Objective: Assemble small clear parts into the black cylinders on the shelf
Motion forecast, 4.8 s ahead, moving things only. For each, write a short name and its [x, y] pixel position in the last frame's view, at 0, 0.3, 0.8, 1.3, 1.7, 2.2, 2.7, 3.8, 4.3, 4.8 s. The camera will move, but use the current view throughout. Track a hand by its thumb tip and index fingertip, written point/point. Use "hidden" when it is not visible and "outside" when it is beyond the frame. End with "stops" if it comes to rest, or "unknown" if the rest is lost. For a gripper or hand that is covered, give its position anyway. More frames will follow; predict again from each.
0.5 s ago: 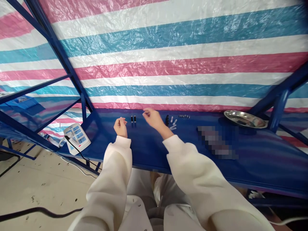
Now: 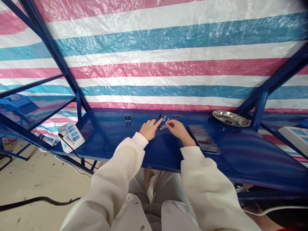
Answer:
black cylinder: hidden hidden [157, 124] [148, 121] [149, 122] [149, 122] [153, 125] [150, 118] [133, 118] [132, 118]
small clear plastic part: [163, 128] [163, 128] [163, 129] [164, 124] [157, 121] [156, 121] [157, 126] [152, 121] [133, 122] [132, 122]
left hand: [155, 128]/[162, 119] [154, 128]/[161, 122] [156, 125]/[156, 125] [146, 122]/[143, 122] [148, 123]/[144, 122] [148, 122]/[145, 122] [150, 125]/[148, 124] [147, 116]/[147, 117] [131, 114]/[133, 115] [129, 114]/[131, 116]
right hand: [167, 125]/[166, 125] [164, 130]/[161, 128] [162, 131]/[159, 129] [162, 123]/[162, 123] [162, 121]/[163, 121] [162, 122]/[162, 122] [158, 125]/[158, 125] stops

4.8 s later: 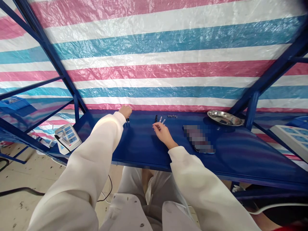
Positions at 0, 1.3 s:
left hand: [126, 115]/[128, 117] [153, 126]/[159, 118]
right hand: [154, 127]/[152, 126] [164, 129]/[160, 125]

